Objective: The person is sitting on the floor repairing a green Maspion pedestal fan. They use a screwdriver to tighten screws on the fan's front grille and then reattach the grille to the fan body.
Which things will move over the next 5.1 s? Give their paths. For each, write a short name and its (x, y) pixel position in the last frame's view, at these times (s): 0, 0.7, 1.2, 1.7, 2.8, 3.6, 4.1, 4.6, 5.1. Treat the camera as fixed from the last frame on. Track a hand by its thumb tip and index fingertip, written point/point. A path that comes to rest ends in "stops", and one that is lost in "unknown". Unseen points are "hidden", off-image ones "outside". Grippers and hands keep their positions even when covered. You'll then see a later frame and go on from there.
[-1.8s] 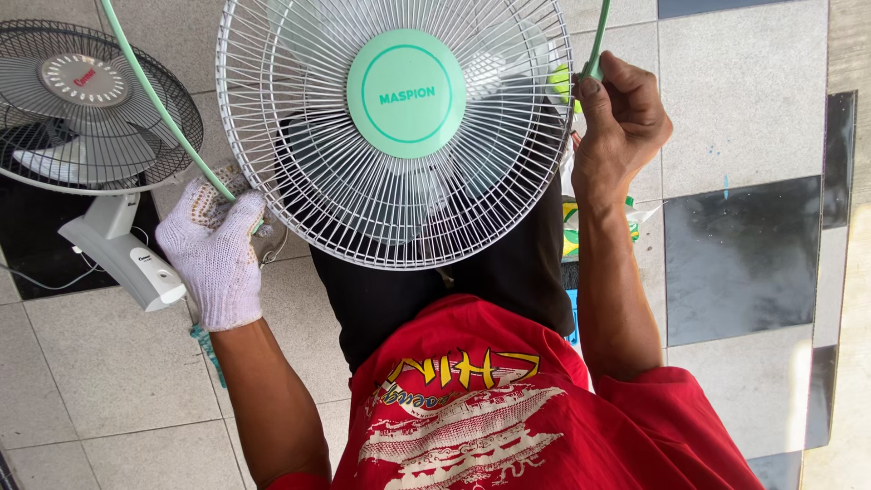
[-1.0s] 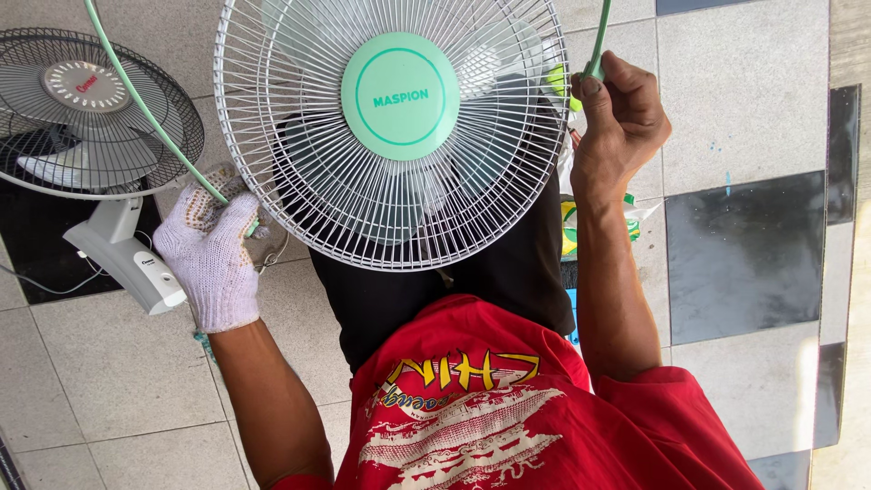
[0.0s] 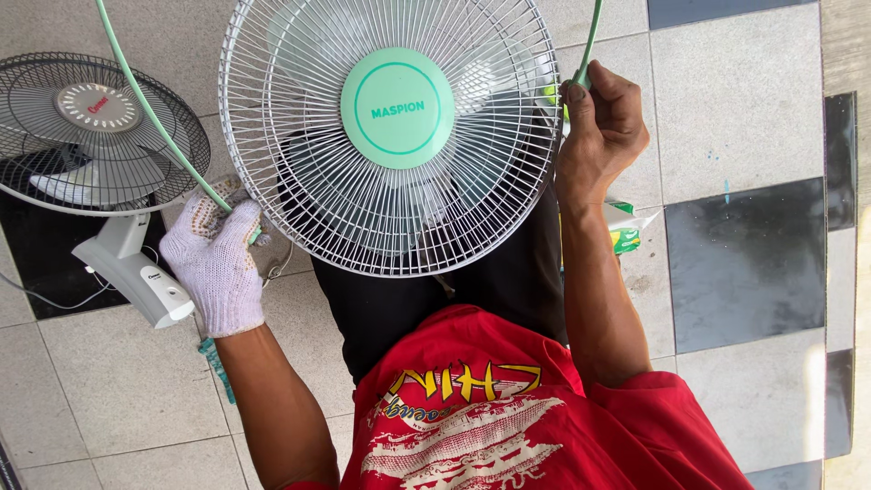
mint green plastic grille ring: (139, 98) (126, 107) (146, 160) (162, 168) (175, 152) (193, 154) (208, 159) (220, 163) (244, 181)
left hand: (252, 202)/(231, 176) (242, 297)/(231, 274) (263, 356)/(251, 333) (271, 360)/(264, 336) (297, 362)/(288, 338) (308, 366)/(300, 343) (318, 372)/(313, 345) (353, 365)/(349, 340) (433, 320)/(438, 298)
right hand: (577, 85)/(589, 68) (611, 197)/(626, 182) (640, 253)/(652, 240) (639, 267)/(652, 255) (580, 286)/(594, 271) (535, 288)/(543, 276) (513, 281)/(521, 271) (496, 274)/(509, 267) (491, 272)/(503, 263)

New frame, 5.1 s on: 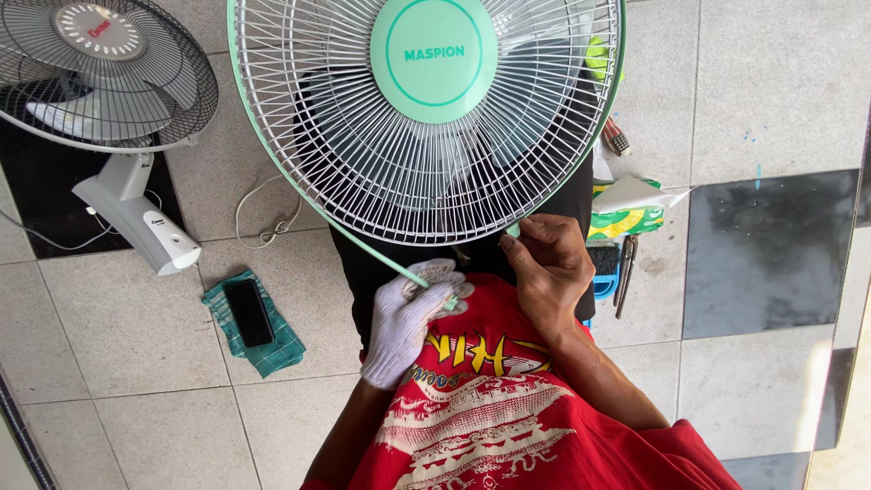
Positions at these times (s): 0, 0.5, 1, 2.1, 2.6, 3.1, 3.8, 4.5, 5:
mint green plastic grille ring: (253, 122) (257, 124) (254, 119) (253, 117) (247, 115) (237, 97) (228, 86) (220, 79) (223, 80)
left hand: (445, 286)/(451, 265) (458, 247)/(473, 244) (457, 248)/(470, 247) (455, 242)/(461, 232) (455, 240)/(458, 230) (454, 241)/(456, 234) (460, 241)/(463, 229) (460, 244)/(466, 235) (462, 246)/(468, 238)
right hand: (510, 240)/(524, 230) (505, 243)/(517, 234) (498, 247)/(510, 240) (498, 244)/(504, 239) (495, 243)/(499, 238) (498, 236)/(527, 207) (501, 240)/(572, 178) (556, 213)/(590, 165) (584, 195)/(607, 150)

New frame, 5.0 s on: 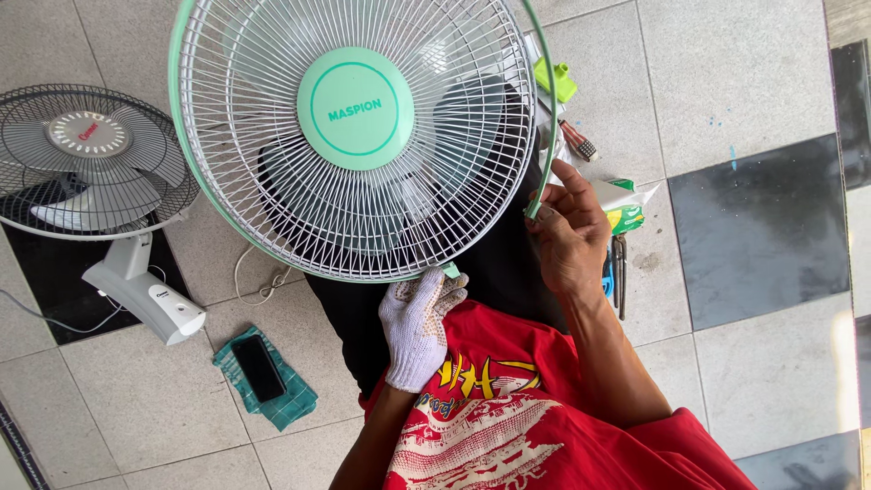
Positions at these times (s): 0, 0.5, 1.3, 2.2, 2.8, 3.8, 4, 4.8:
mint green plastic grille ring: (191, 163) (194, 183) (198, 176) (193, 162) (198, 161) (201, 160) (205, 163) (220, 184)
right hand: (540, 210)/(554, 165) (547, 220)/(556, 177) (543, 240)/(553, 196) (540, 242)/(550, 199) (541, 245)/(549, 203) (517, 254)/(524, 212) (506, 250)/(517, 209) (485, 260)/(499, 231)

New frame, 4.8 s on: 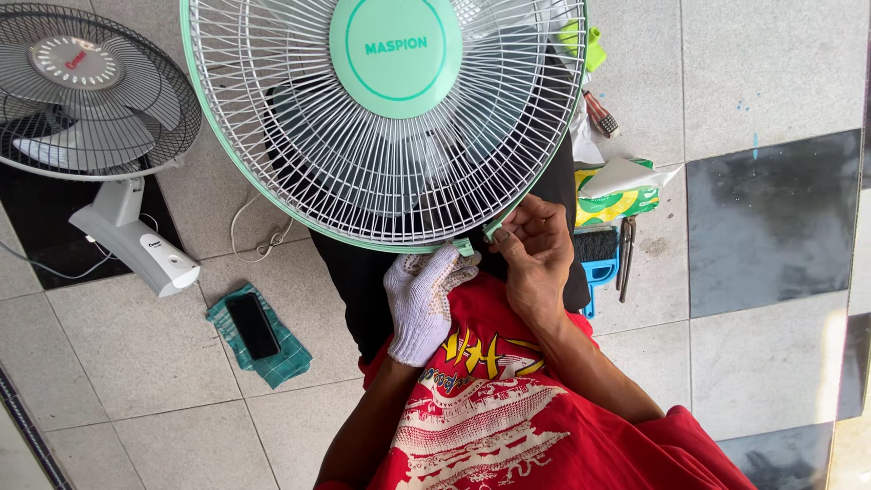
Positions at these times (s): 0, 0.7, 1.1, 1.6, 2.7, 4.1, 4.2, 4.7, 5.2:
mint green plastic grille ring: (211, 120) (212, 120) (211, 121) (212, 119) (204, 120) (210, 125) (209, 126) (218, 135) (243, 163)
green Maspion fan with white wire grille: (395, 46) (396, 40) (396, 42) (392, 37) (383, 33) (386, 41) (387, 41) (392, 44) (378, 39)
left hand: (446, 249)/(453, 236) (444, 240)/(448, 228) (444, 237)/(448, 224) (443, 235)/(442, 224) (440, 230)/(439, 220) (447, 238)/(456, 222) (449, 236)/(460, 222) (456, 239)/(462, 227) (448, 239)/(440, 225)
right hand: (501, 231)/(519, 200) (493, 225)/(512, 202) (494, 222)/(510, 202) (491, 224)/(507, 208) (486, 217)/(496, 198) (489, 224)/(487, 214) (489, 225)/(488, 216) (491, 227)/(492, 221) (486, 225)/(481, 209)

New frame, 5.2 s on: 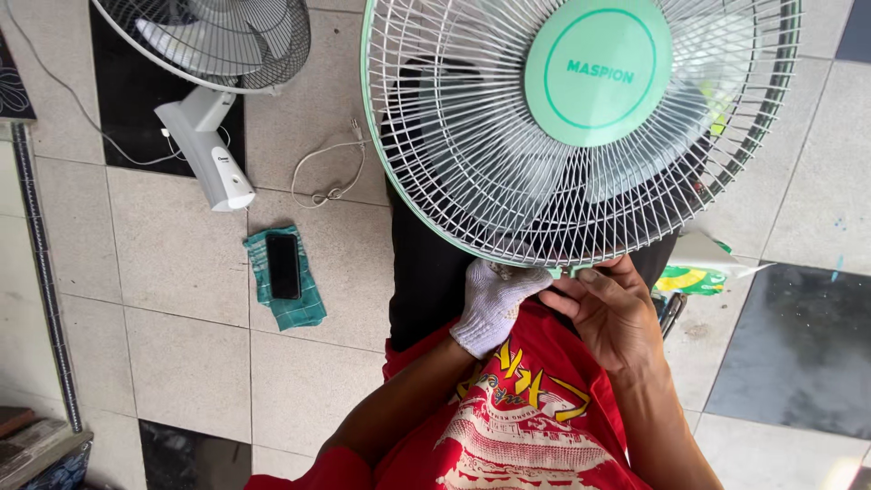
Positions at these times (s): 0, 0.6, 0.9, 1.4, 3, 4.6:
mint green plastic grille ring: (373, 133) (369, 131) (370, 127) (370, 122) (372, 125) (381, 110)
green Maspion fan with white wire grille: (599, 71) (592, 74) (586, 76) (584, 69) (591, 71) (552, 68)
left hand: (544, 274)/(538, 257) (543, 276)/(530, 251) (539, 274)/(522, 246) (427, 238)/(432, 220) (361, 68)/(363, 47) unknown

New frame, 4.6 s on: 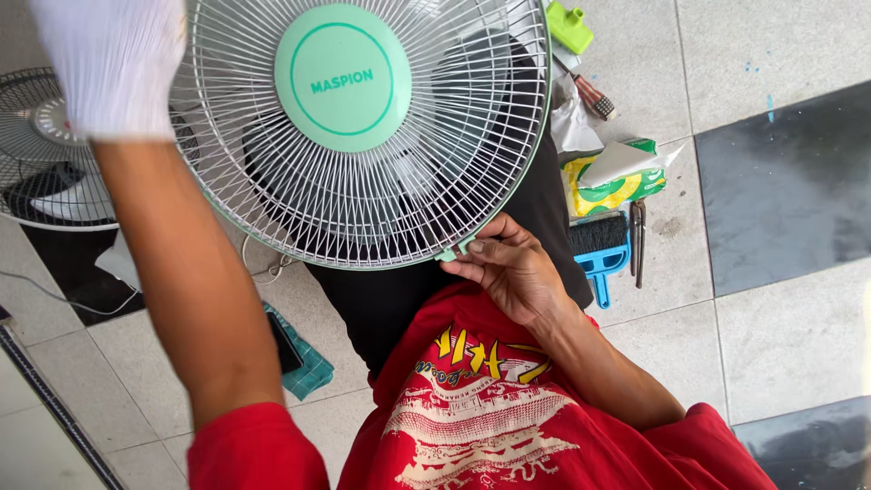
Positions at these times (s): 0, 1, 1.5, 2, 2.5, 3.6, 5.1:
mint green plastic grille ring: (204, 193) (192, 184) (199, 186) (199, 189) (211, 196) (198, 199) (172, 187)
green Maspion fan with white wire grille: (342, 79) (361, 88) (370, 87) (371, 92) (392, 94) (381, 107) (346, 133)
right hand: (478, 241)/(479, 233) (479, 250)/(477, 242) (477, 250)/(478, 241) (477, 255)/(477, 244) (483, 256)/(486, 245) (501, 229)/(493, 226) (470, 251)/(486, 214)

